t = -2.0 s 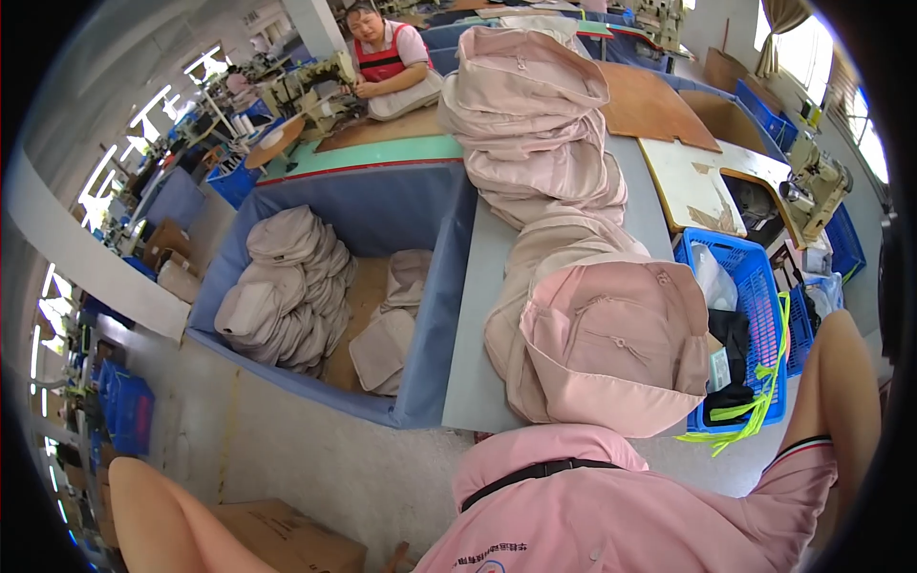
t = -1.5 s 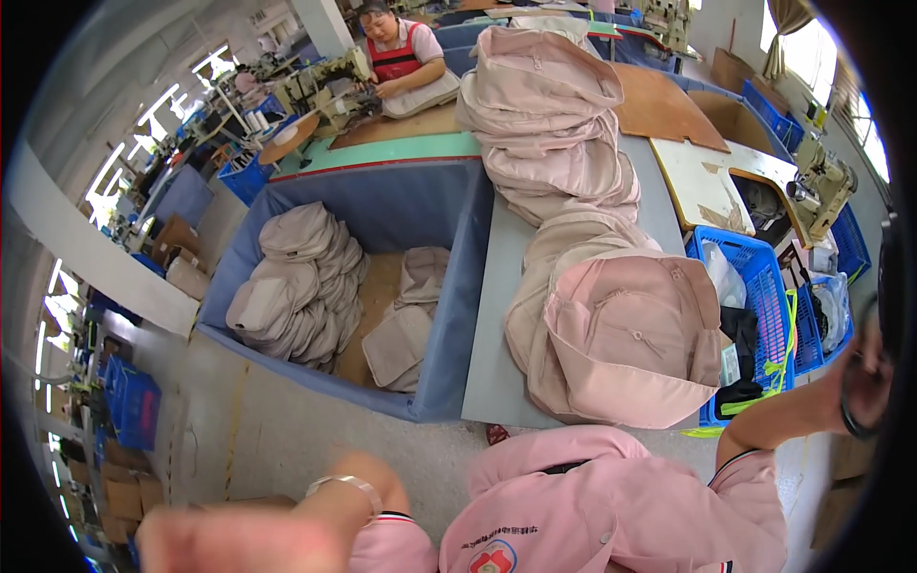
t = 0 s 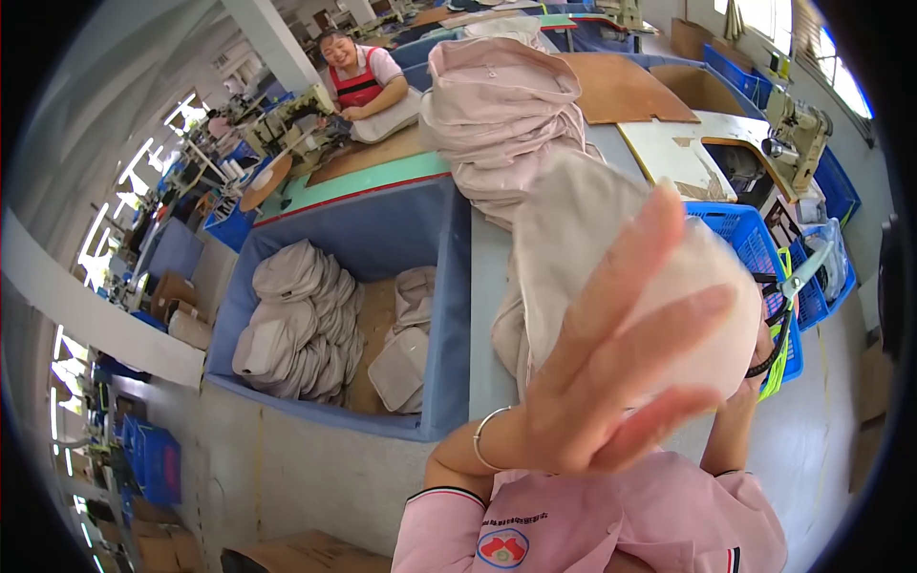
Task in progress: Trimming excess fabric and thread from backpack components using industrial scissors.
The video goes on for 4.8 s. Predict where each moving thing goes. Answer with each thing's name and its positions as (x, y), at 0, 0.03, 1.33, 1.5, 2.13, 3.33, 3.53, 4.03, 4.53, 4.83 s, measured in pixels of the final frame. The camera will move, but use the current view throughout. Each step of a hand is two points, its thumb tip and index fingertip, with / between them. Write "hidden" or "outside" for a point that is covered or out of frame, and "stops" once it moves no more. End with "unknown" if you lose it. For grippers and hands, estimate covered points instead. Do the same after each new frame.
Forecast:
black-handled scissors: (787, 291) (782, 294) (746, 323) (676, 318) (681, 303) (638, 320) (638, 324) (635, 326) (630, 312) (629, 316)
pale pink backpack panel: (630, 286) (623, 281) (569, 336) (565, 344) (568, 346) (565, 357) stops
left hand: (666, 341)/(666, 310) (661, 359)/(663, 321) (635, 320)/(626, 314) (630, 316)/(622, 312) (550, 292)/(541, 281) (549, 311)/(545, 306) (548, 314)/(544, 308) (551, 316)/(547, 311) (557, 306)/(552, 305) (558, 303)/(555, 305)
right hand: (739, 310)/(740, 301) (736, 308)/(736, 300) (696, 332)/(717, 322) (654, 331)/(680, 323) (660, 321)/(681, 314) (653, 342)/(668, 308) (651, 345)/(669, 313) (649, 347)/(669, 316) (639, 333)/(661, 298) (639, 337)/(660, 303)

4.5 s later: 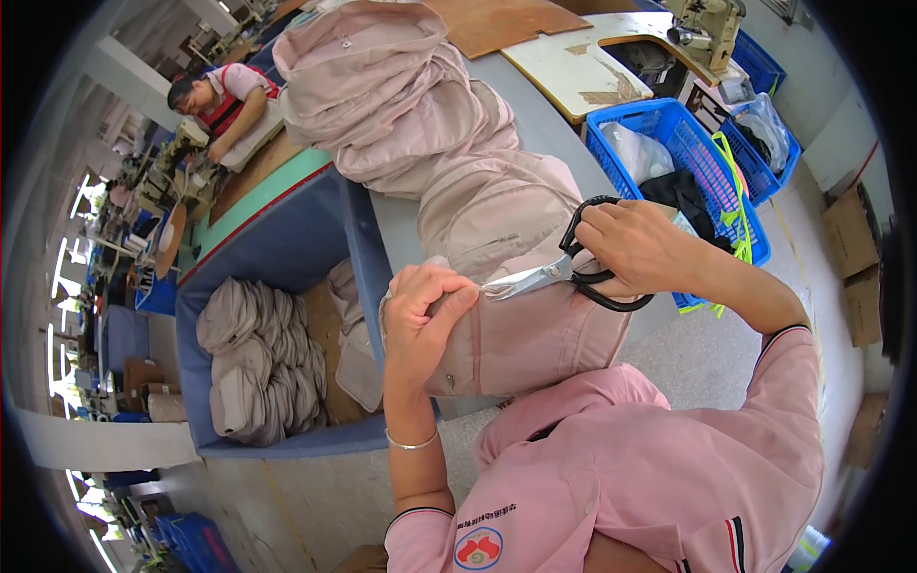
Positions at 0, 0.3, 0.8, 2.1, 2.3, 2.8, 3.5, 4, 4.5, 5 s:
black-handled scissors: (565, 268) (565, 271) (563, 272) (608, 245) (677, 209) (554, 244) (556, 261) (542, 271) (538, 271) (547, 278)
pale pink backpack panel: (512, 329) (507, 331) (504, 331) (416, 254) (418, 258) (480, 298) (470, 301) stops
left hand: (474, 294)/(469, 293) (474, 290)/(472, 292) (475, 288)/(480, 292) (314, 309)/(324, 303) (369, 266)/(376, 257) (468, 272)/(466, 263) (453, 258)/(448, 261) (456, 260)/(452, 263) (457, 261)/(452, 265) (427, 263)/(423, 260)
right hand: (582, 288)/(597, 242) (584, 290)/(597, 247) (580, 290)/(593, 249) (600, 281)/(619, 267) (626, 243)/(640, 230) (541, 289)/(560, 266) (571, 293)/(583, 244) (568, 299)/(573, 262) (560, 298)/(573, 260) (564, 306)/(580, 276)

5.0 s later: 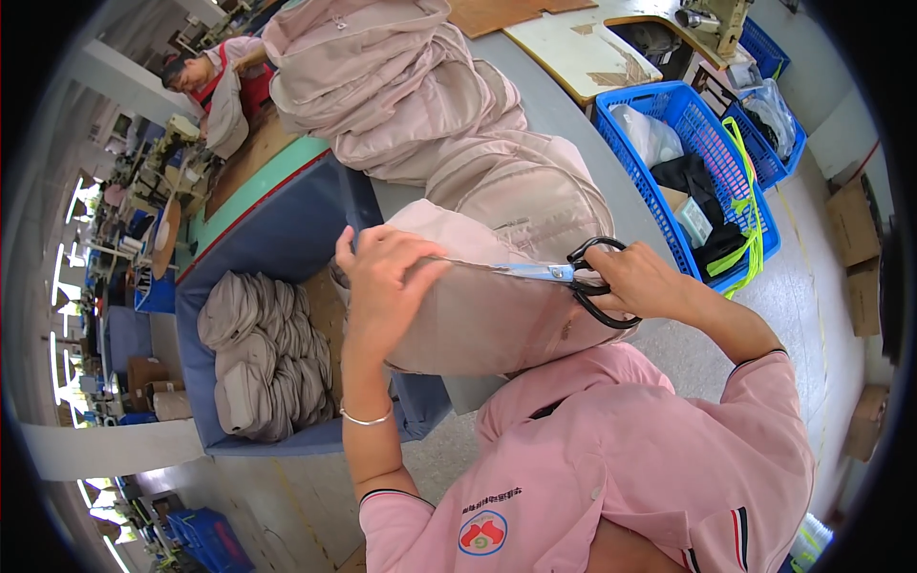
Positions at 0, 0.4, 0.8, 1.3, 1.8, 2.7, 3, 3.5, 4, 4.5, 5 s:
black-handled scissors: (566, 274) (556, 280) (558, 279) (572, 232) (625, 244) (632, 248) (623, 241) (621, 213) (627, 215) (630, 283) (636, 261)
pale pink backpack panel: (484, 304) (480, 311) (480, 311) (486, 303) (494, 291) (490, 274) (495, 284) (499, 276) (466, 225) outside (335, 28)
pale pink backpack panel: (530, 218) (530, 218) (530, 218) (530, 218) (530, 218) (530, 218) (530, 218) (530, 218) (530, 218) (530, 218) (563, 170)
left hand: (441, 263)/(436, 260) (436, 273)/(430, 271) (435, 277)/(429, 275) (429, 254)/(426, 253) (397, 290)/(362, 283) (421, 352)/(432, 354) (458, 353)/(459, 340) (506, 345)/(507, 333) (471, 260)/(427, 234) outside (419, 142)/(388, 132)
right hand: (584, 302)/(601, 271) (573, 309)/(594, 272) (572, 310)/(595, 274) (564, 272)/(589, 246) (600, 260)/(610, 256) (604, 265)/(612, 264) (598, 265)/(604, 262) (603, 237)/(606, 233) (612, 233)/(621, 236) (619, 291)/(634, 285) (620, 269)/(631, 269)

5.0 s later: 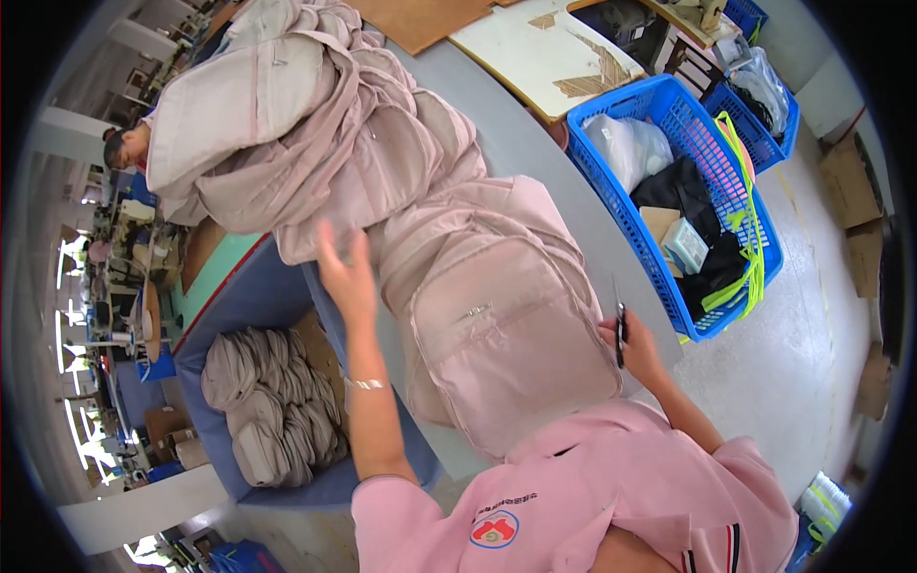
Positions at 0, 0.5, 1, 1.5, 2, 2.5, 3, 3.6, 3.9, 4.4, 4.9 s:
black-handled scissors: (620, 321) (561, 292) (505, 305) (583, 246) (634, 272) (559, 418) (590, 407) (582, 430) (582, 424) (594, 418) (583, 413)
pale pink backpack panel: (513, 341) (519, 381) (544, 406) (555, 404) (571, 436) (520, 516) (512, 531) (512, 539) (509, 540) (508, 536) (498, 531)
left hand: (356, 238)/(322, 227) (443, 380)/(444, 375) (532, 439)/(552, 433) (485, 349)/(476, 330) (512, 342)/(506, 337) (492, 459)/(480, 449) (487, 463)/(478, 453) (484, 469)/(478, 460) (483, 470)/(478, 460) (457, 467)/(448, 460) (454, 458)/(446, 451)
right hand: (603, 333)/(615, 328) (562, 314)/(578, 300) (524, 308)/(523, 292) (587, 262)/(602, 253) (624, 302)/(627, 293) (565, 440)/(576, 416) (601, 439)/(615, 399) (595, 465)/(625, 408) (594, 457)/(628, 408) (610, 434)/(631, 405) (595, 437)/(623, 400)

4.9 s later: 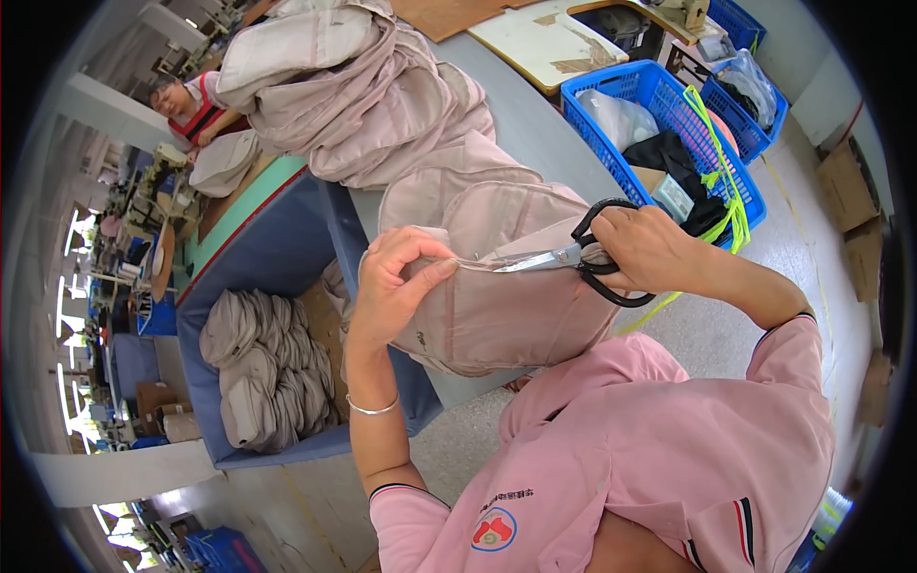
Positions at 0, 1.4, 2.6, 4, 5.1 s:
black-handled scissors: (575, 255) (562, 250) (560, 251) (543, 253) (552, 248)
left hand: (453, 268)/(446, 262) (462, 262)/(460, 261) (466, 266)/(471, 270) (468, 281)/(447, 246) (459, 279)/(444, 249)
right hand: (590, 287)/(610, 239) (582, 270)/(590, 229) (580, 270)/(591, 237) (568, 276)/(580, 238) (572, 275)/(595, 249)

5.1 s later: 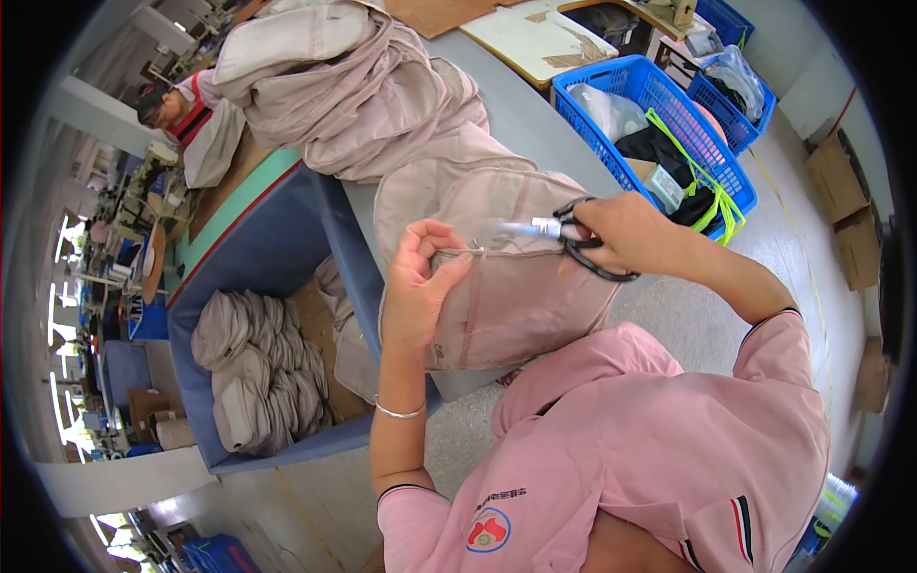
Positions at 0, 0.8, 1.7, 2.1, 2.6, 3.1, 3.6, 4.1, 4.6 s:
black-handled scissors: (555, 229) (594, 205) (577, 194) (612, 232) (606, 241) (604, 245) (600, 242) (591, 243) (585, 244)
pale pink backpack panel: (499, 298) (498, 280) (516, 285) (515, 292) (509, 300) (507, 300) (507, 300) (508, 301) (507, 308)
left hand: (465, 258)/(450, 229) (365, 254)/(384, 257) (523, 237)/(518, 236) (515, 253)/(509, 252) (516, 258)/(510, 257) (515, 257)/(509, 256) (519, 264)/(515, 261) (518, 268)/(516, 262) (505, 281)/(496, 254)
right hand: (575, 254)/(596, 230) (580, 223)/(598, 226) (578, 224)/(576, 218) (627, 267)/(630, 224) (624, 280)/(636, 231) (626, 282)/(640, 239) (625, 272)/(635, 228) (618, 273)/(627, 226) (614, 275)/(621, 228)

